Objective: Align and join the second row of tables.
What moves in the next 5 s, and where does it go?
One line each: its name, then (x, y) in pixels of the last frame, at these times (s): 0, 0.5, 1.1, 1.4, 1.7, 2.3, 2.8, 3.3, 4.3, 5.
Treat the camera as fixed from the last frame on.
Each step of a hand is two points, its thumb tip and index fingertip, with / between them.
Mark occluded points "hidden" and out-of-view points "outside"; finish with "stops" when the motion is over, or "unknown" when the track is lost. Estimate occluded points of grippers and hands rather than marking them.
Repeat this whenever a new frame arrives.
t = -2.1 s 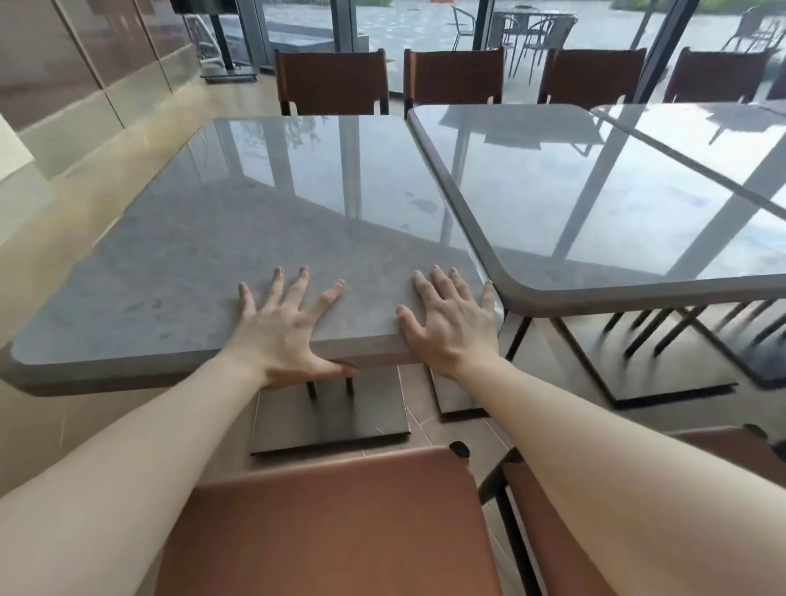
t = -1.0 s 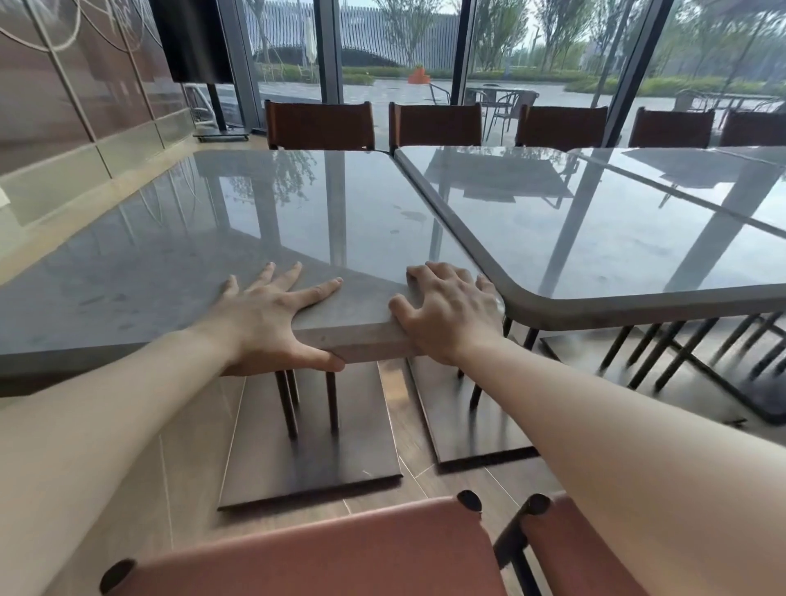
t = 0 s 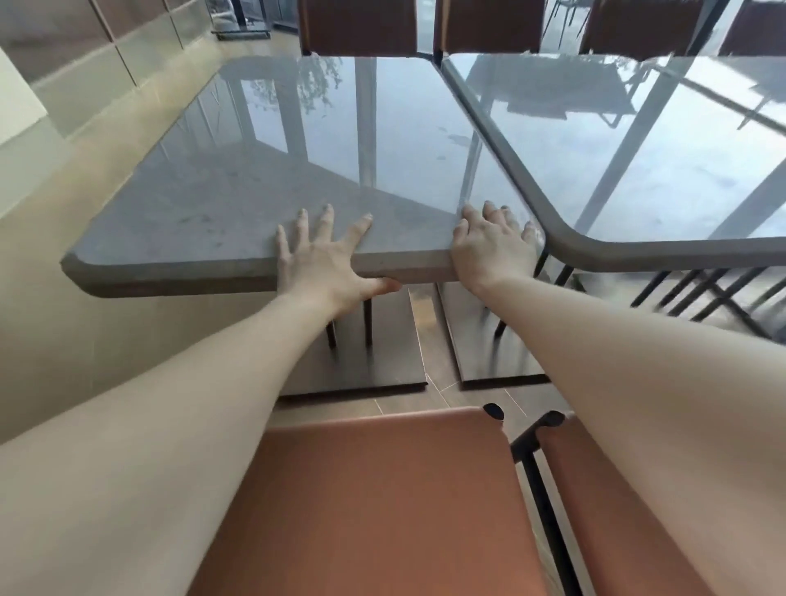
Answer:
gray marble-top table: (319, 150) (337, 152) stops
right hand: (467, 219)/(468, 202) outside unknown

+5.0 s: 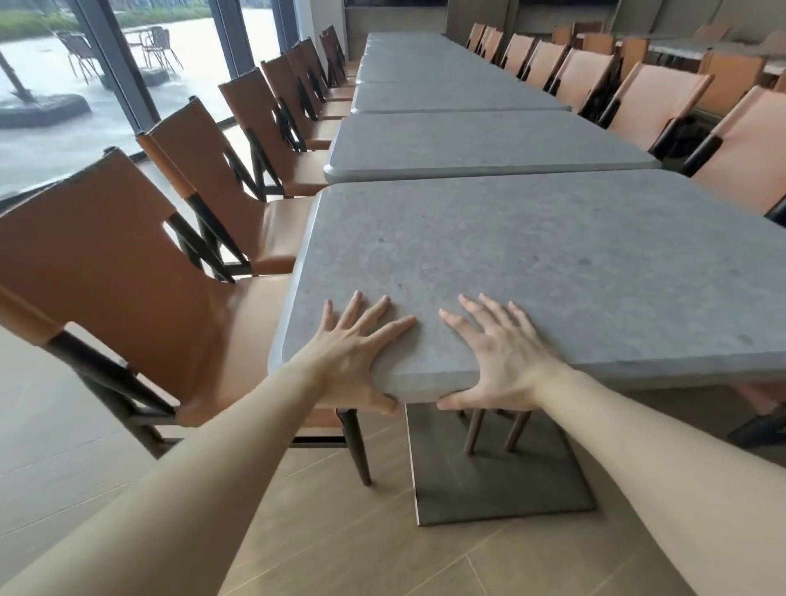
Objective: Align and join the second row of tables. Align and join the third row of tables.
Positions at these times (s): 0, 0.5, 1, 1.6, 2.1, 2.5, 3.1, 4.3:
gray marble-top table: (540, 264) (542, 264) (523, 260) (590, 185) stops
left hand: (399, 411)/(413, 311) (391, 404)/(414, 311) (406, 359)/(412, 308) (434, 267)/(442, 253) unknown
right hand: (436, 406)/(440, 306) (429, 398)/(434, 302) (429, 393)/(435, 304) (422, 248)/(416, 263) unknown

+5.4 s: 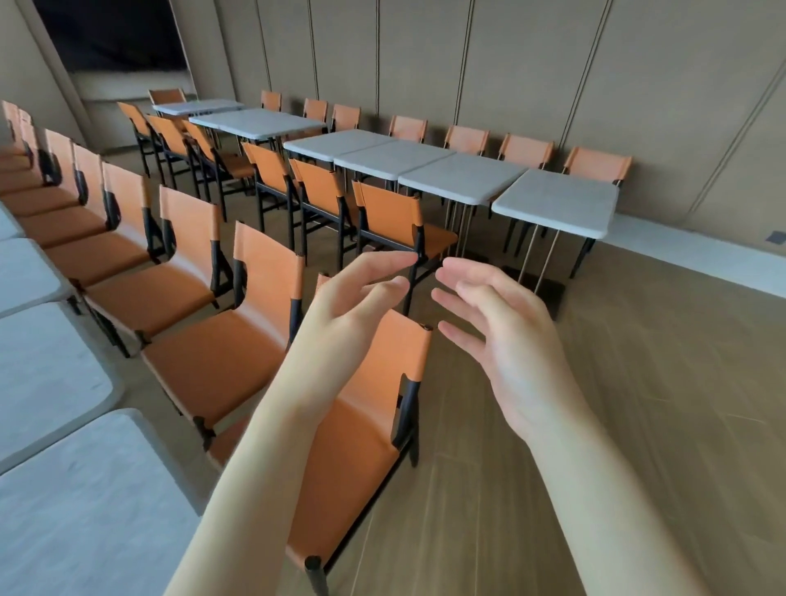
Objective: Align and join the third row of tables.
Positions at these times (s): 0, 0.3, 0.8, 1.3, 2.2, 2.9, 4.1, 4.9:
left hand: (402, 274)/(420, 251) (509, 194)/(525, 179) (589, 156)/(593, 147) (543, 124)/(546, 119) (483, 106)/(482, 102) (441, 88)/(440, 85) (283, 94)/(280, 91) (238, 94)/(232, 93)
right hand: (463, 282)/(442, 260) (578, 220)/(563, 202) (636, 168)/(628, 154) (568, 125)/(560, 116) (487, 105)/(483, 97) (438, 84)/(434, 76) (284, 92)/(280, 88) (234, 97)/(231, 93)

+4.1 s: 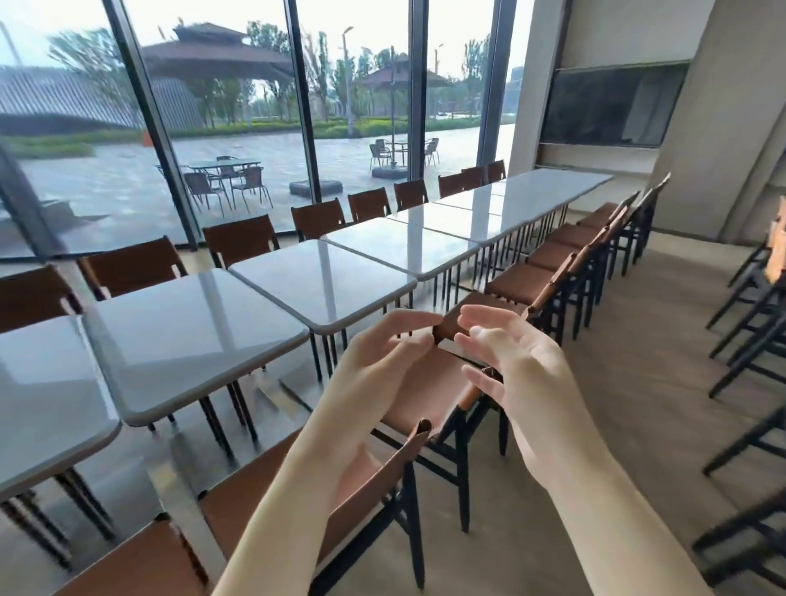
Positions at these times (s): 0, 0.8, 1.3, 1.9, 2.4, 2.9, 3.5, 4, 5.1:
gray marble-top table: (319, 280) (319, 280) (319, 280) (319, 280) (319, 280) (337, 281) stops
left hand: (428, 331)/(444, 318) (507, 263)/(511, 256) (463, 220)/(468, 213) (420, 223)/(422, 218) (385, 276)/(373, 272) (368, 315)/(350, 298) stops
right hand: (473, 328)/(461, 310) (525, 264)/(514, 255) (477, 212)/(469, 206) (431, 213)/(425, 208) (392, 265)/(389, 259) (378, 306)/(365, 296) (378, 301)/(363, 289) stops

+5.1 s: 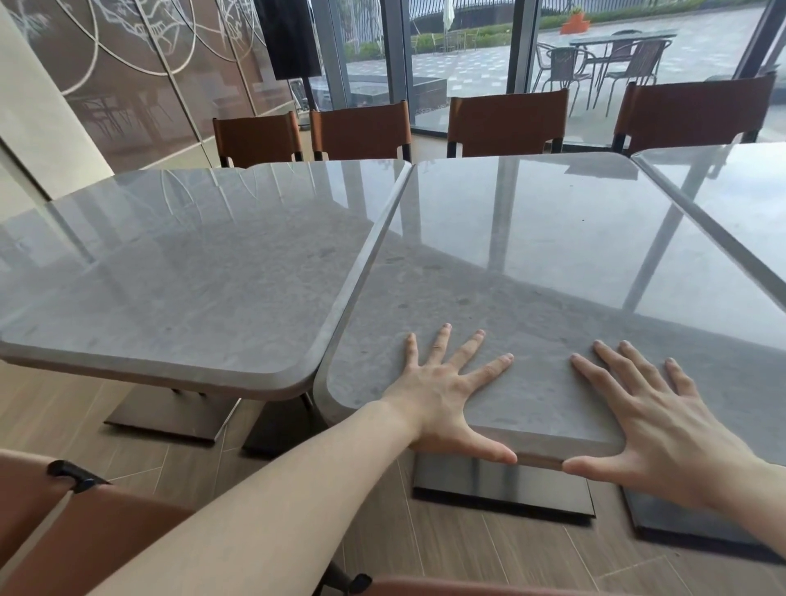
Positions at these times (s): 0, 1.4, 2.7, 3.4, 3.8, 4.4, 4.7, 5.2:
gray marble-top table: (547, 283) (546, 274) (552, 272) (547, 268) (551, 270) (538, 266) (519, 265) (519, 265)
left hand: (511, 454)/(510, 350) (508, 425)/(506, 333) (479, 360)/(487, 330) (299, 435)/(260, 429) (320, 381)/(277, 396) (476, 369)/(436, 317) (776, 439)/outside outside
right hand: (566, 463)/(574, 346) (562, 434)/(569, 331) (570, 381)/(567, 332) (539, 349)/(571, 350) (540, 355)/(570, 350) (577, 388)/(580, 338) (736, 452)/(704, 387) outside

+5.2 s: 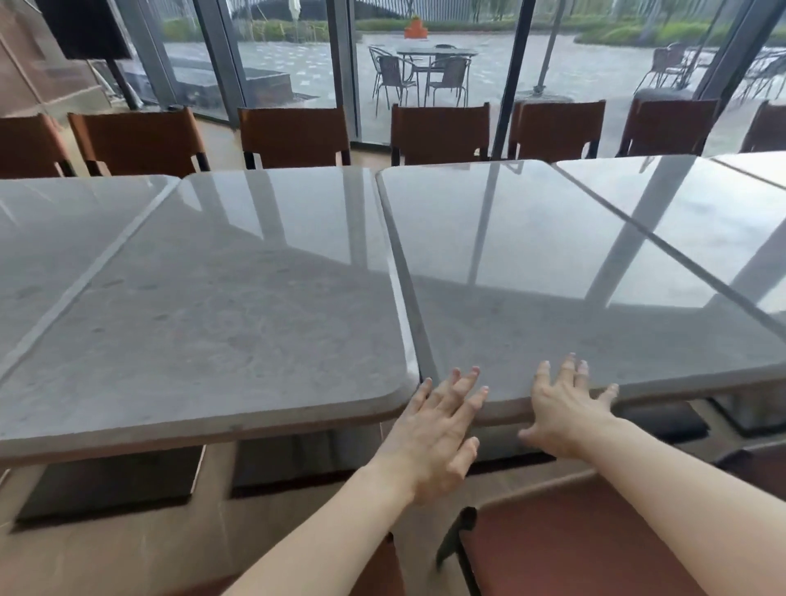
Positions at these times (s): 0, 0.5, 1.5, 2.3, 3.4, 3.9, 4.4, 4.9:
gray marble-top table: (547, 264) (520, 268) (521, 265) (519, 262) (513, 257) (503, 256) (501, 259) (499, 261)
left hand: (478, 433)/(488, 379) (573, 426)/(553, 344) (580, 418)/(555, 335) (578, 414)/(554, 334) (569, 401)/(548, 325) (577, 401)/(548, 326) (586, 395)/(547, 325) (589, 390)/(548, 330)
right hand: (515, 426)/(548, 356) (638, 423)/(607, 345) (643, 413)/(604, 329) (636, 408)/(602, 328) (629, 396)/(595, 321) (622, 397)/(596, 321) (621, 395)/(597, 318) (634, 403)/(628, 365)

